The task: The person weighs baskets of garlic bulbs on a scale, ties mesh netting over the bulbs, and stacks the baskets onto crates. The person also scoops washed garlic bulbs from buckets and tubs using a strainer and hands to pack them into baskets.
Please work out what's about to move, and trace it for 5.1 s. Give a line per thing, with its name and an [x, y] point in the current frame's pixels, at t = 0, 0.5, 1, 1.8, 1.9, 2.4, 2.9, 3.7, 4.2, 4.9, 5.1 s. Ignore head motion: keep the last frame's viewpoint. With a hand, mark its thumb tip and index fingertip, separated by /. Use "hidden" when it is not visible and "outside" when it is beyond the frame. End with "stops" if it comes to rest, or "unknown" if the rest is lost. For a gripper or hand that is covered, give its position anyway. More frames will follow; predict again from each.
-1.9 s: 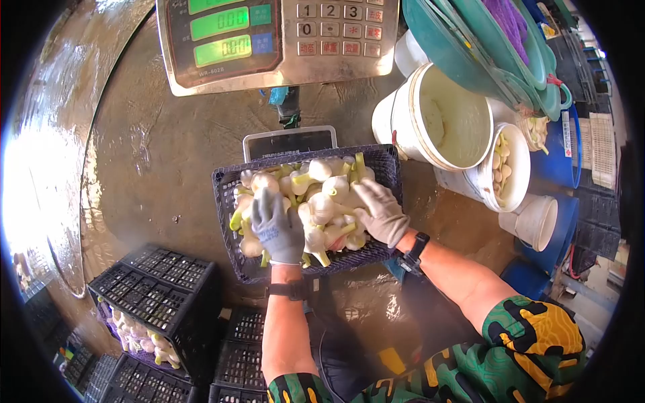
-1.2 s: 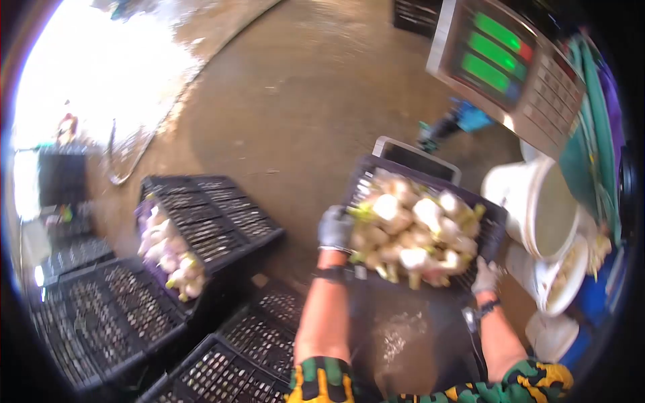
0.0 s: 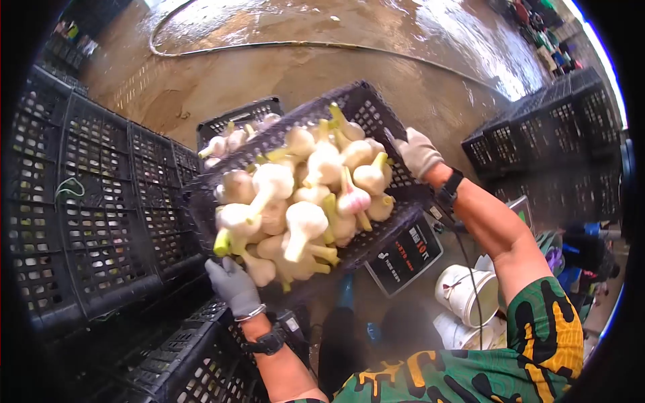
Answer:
black plastic crate of garlic: [307, 196] [297, 193] [290, 178] [215, 155] [214, 155] [218, 156] [223, 159] [215, 142] [219, 159] [216, 167] [222, 166]
purple mesh net with green drawstring: [307, 196] [296, 192] [287, 175] [211, 143] [210, 143] [213, 147] [218, 151] [207, 129] [211, 150] [207, 160] [213, 159]
left hand: [225, 256]/[216, 256] [228, 255]/[221, 258] [226, 258]/[218, 264] [221, 268]/[223, 276] [220, 263]/[222, 272] [232, 257]/[239, 269] [239, 262]/[242, 269] [235, 253]/[241, 236] [284, 246]/[288, 267] [285, 252]/[289, 269] [292, 252]/[294, 269]
right hand: [394, 137]/[401, 135] [394, 139]/[397, 139] [379, 112]/[377, 110] [209, 69]/[210, 69] [208, 70]/[210, 70] [206, 78]/[210, 73] [208, 73]/[209, 71] [210, 53]/[205, 61] [222, 47]/[233, 60] [233, 64]/[234, 66] [227, 63]/[229, 66]

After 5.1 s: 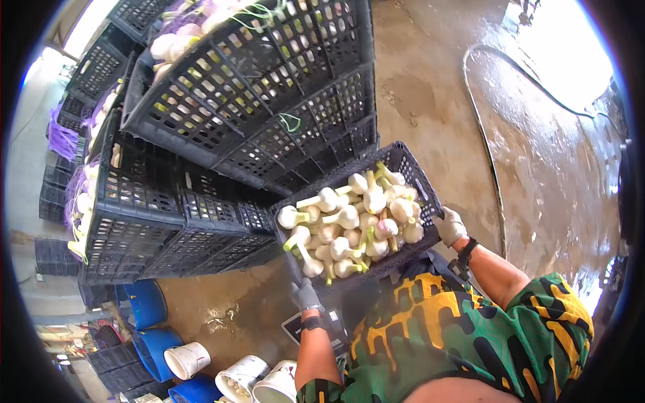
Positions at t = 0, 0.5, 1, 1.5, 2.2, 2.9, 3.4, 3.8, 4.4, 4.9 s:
left hand: [304, 277]/[294, 277] [303, 273]/[298, 274] [302, 244]/[289, 234] [291, 279]/[287, 278] [304, 254]/[302, 254] [273, 231]/[272, 233] [328, 214]/[325, 218] [377, 202]/[340, 194] [333, 199]/[309, 199] [313, 246]/[300, 245]
right hand: [432, 211]/[432, 210] [433, 212]/[437, 211] [444, 214]/[442, 215] [456, 210]/[455, 210] [415, 164]/[415, 160] [379, 183]/[377, 177] [374, 184]/[376, 184] [375, 188]/[378, 192] [373, 147]/[372, 141] [384, 172]/[381, 172]

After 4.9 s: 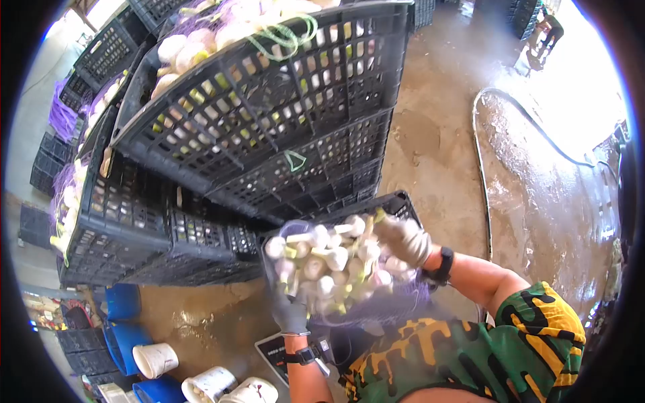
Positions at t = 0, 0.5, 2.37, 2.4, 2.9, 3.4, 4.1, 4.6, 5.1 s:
purple mesh net with green drawstring: [348, 267] [339, 278] [352, 265] [355, 267] [395, 383] [357, 311] [324, 291] [296, 304] [339, 274]
left hand: [301, 288]/[287, 284] [318, 308]/[309, 309] [354, 259]/[360, 262] [348, 260]/[354, 263] [339, 334]/[336, 305] [281, 373]/[296, 376] [355, 286]/[332, 263] [354, 281]/[330, 255] [336, 259]/[340, 274]
right hand: [385, 228]/[382, 228] [408, 217]/[405, 217] [419, 189]/[413, 197] [427, 181]/[422, 187] [461, 352]/[423, 339] [451, 197]/[449, 183] [313, 295]/[317, 306] [284, 277]/[300, 296] [378, 224]/[380, 217]

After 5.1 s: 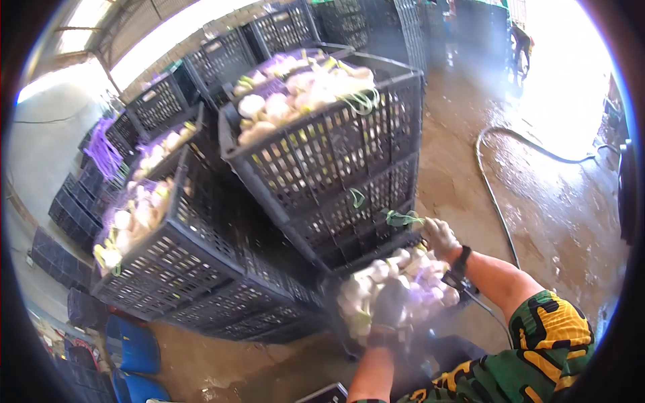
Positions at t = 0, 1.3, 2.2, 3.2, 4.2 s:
purple mesh net with green drawstring: [398, 290] [402, 294] [387, 299] [395, 301] [376, 318]
left hand: [395, 277]/[399, 290] [421, 282]/[417, 284] [424, 284]/[421, 284] [391, 293]/[398, 285] [378, 370]/[380, 369]
right hand: [423, 242]/[424, 236] [472, 309]/[470, 307] [425, 328]/[412, 323] [406, 285]/[400, 282] [413, 274]/[419, 276]

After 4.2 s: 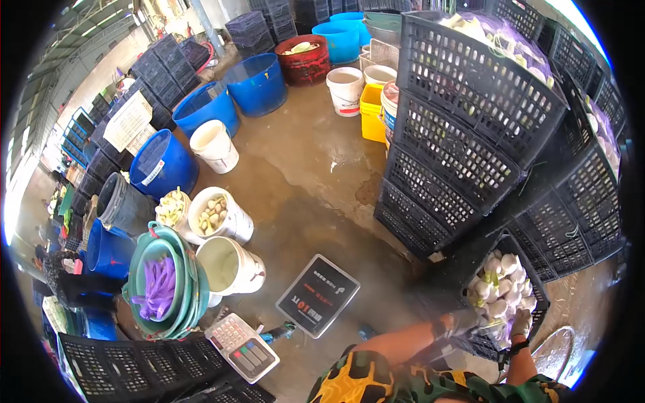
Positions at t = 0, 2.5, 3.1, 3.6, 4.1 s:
dark crate lined with purple mesh: hidden [246, 26] [246, 26] [258, 25] [272, 26]

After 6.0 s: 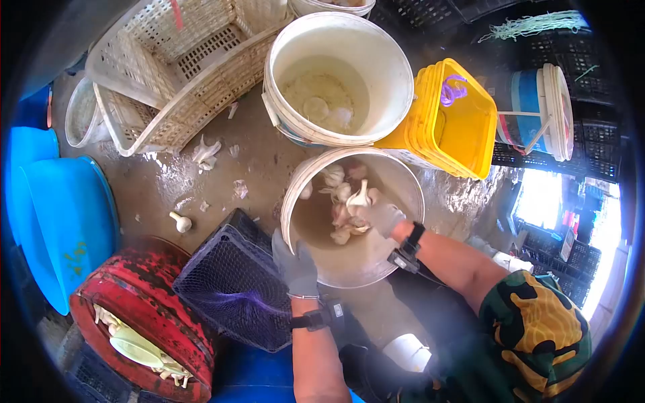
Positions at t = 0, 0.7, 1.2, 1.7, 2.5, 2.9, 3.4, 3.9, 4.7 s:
white garlic bulb with stem: hidden [259, 313] [261, 284] stops
round white garlic bulb: hidden hidden hidden hidden hidden [305, 233] [324, 255] [326, 266] [270, 316]
handful of garlic bulbs: [351, 205] [345, 199] [319, 234] [340, 231] [313, 203] [308, 218] [339, 223] [340, 238] [325, 218]
left hand: [297, 242]/[277, 228] [262, 307]/[253, 304] [274, 297]/[268, 292] [311, 260]/[290, 250] [310, 249]/[284, 244] [311, 248]/[285, 244] [324, 260]/[306, 248] [342, 268]/[316, 248] [273, 313]/[260, 312]
right hand: [351, 203]/[352, 200] [353, 217]/[354, 209] [308, 225]/[307, 227] [331, 234]/[326, 223] [304, 196]/[301, 185] [308, 198]/[304, 217] [351, 196]/[329, 216] [358, 213]/[329, 224] [342, 191]/[345, 178]

